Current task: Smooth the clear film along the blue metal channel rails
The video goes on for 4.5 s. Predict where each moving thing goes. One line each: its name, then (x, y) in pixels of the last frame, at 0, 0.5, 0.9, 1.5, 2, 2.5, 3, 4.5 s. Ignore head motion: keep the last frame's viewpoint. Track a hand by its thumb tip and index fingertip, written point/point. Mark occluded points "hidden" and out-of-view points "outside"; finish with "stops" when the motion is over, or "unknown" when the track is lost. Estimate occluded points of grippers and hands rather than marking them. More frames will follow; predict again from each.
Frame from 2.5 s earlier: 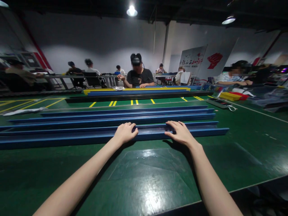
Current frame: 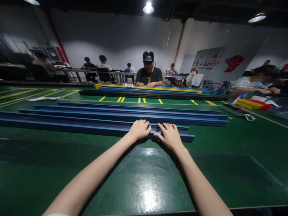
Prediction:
long blue metal channel rail: (99, 127) (92, 125) (87, 125) stops
clear plastic film strip: (149, 164) (149, 164) (149, 164) (149, 164) (146, 165) (145, 158) (143, 140) (124, 133)
left hand: (151, 127)/(149, 126) (140, 125)/(140, 124) (139, 125)/(139, 123) (148, 161)/(147, 149) (149, 156)/(145, 154) (150, 147)/(148, 147) (148, 133)/(146, 131) (147, 131)/(145, 125)
right hand: (154, 134)/(158, 124) (165, 133)/(167, 123) (163, 133)/(164, 125) (163, 133)/(164, 125) (163, 134)/(164, 125) (163, 133)/(164, 125) (162, 130)/(159, 126) (167, 129)/(167, 124)

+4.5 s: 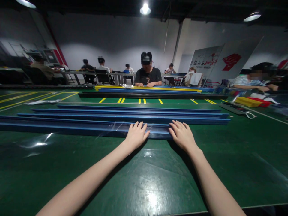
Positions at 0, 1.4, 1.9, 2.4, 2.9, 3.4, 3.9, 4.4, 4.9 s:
clear plastic film strip: (126, 135) (119, 133) (116, 132) (115, 132) (116, 132) (114, 131) (113, 131) (111, 130) (109, 130)
left hand: (149, 132)/(147, 126) (149, 130)/(148, 125) (150, 131)/(149, 125) (145, 126)/(141, 125) (151, 132)/(151, 127) (147, 127)/(143, 125) (153, 136)/(154, 128) (150, 130)/(145, 129) (155, 138)/(155, 129)
right hand: (170, 129)/(169, 124) (171, 126)/(173, 129) (163, 129)/(164, 127) (166, 128)/(169, 131) (165, 128)/(166, 128) (171, 126)/(173, 131) (164, 130)/(164, 130) (176, 126)/(176, 130) (165, 130)/(164, 128)

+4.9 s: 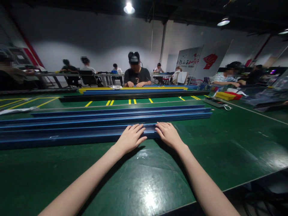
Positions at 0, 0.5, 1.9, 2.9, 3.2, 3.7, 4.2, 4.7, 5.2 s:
clear plastic film strip: (97, 136) (95, 135) (92, 136) (89, 136) (88, 136) (89, 135) (94, 135) (93, 135) (91, 135)
left hand: (146, 138)/(146, 129) (144, 134)/(141, 131) (143, 134)/(141, 128) (145, 137)/(144, 129) (145, 140)/(146, 131) (143, 136)/(140, 132) (151, 135)/(150, 130) (155, 137)/(156, 129) (153, 137)/(154, 129)
right hand: (156, 129)/(155, 127) (162, 124)/(163, 127) (157, 127)/(159, 129) (157, 127)/(159, 129) (153, 131)/(153, 129) (167, 121)/(166, 123) (176, 121)/(174, 127) (174, 123)/(173, 128) (174, 124)/(173, 128)

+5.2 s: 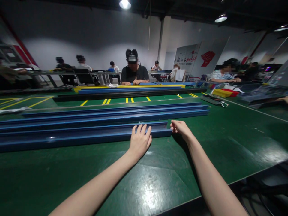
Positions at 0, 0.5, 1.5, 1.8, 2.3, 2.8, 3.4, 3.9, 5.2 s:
right hand: (172, 121)/(171, 126) (168, 121)/(169, 126) (166, 122)/(169, 125) (166, 123)/(169, 126) (167, 125)/(168, 126) stops

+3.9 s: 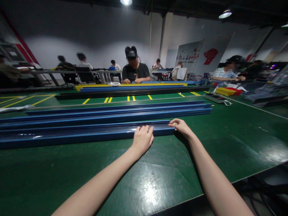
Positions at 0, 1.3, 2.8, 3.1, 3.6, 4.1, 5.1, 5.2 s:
left hand: (152, 133)/(153, 128) (152, 133)/(151, 130) (151, 132)/(149, 131) (151, 133)/(150, 131) (151, 132)/(150, 131) (151, 133)/(149, 131) (149, 133)/(144, 132) (149, 133)/(145, 132)
right hand: (168, 125)/(170, 124) (168, 125)/(171, 125) (172, 122)/(173, 122) (173, 121)/(173, 122) (172, 121)/(171, 124) (163, 130)/(166, 130) stops

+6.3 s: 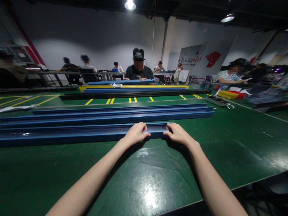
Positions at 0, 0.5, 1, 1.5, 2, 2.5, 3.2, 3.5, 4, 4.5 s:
left hand: (150, 135)/(146, 133) (150, 134)/(146, 133) (149, 134)/(146, 132) (148, 136)/(144, 132) (143, 136)/(140, 133) stops
right hand: (164, 132)/(168, 133) (162, 133)/(167, 131) (159, 133)/(162, 131) (158, 133)/(162, 132) (157, 134)/(160, 132) (157, 134)/(161, 132) (157, 134)/(162, 132) (157, 134)/(161, 132) stops

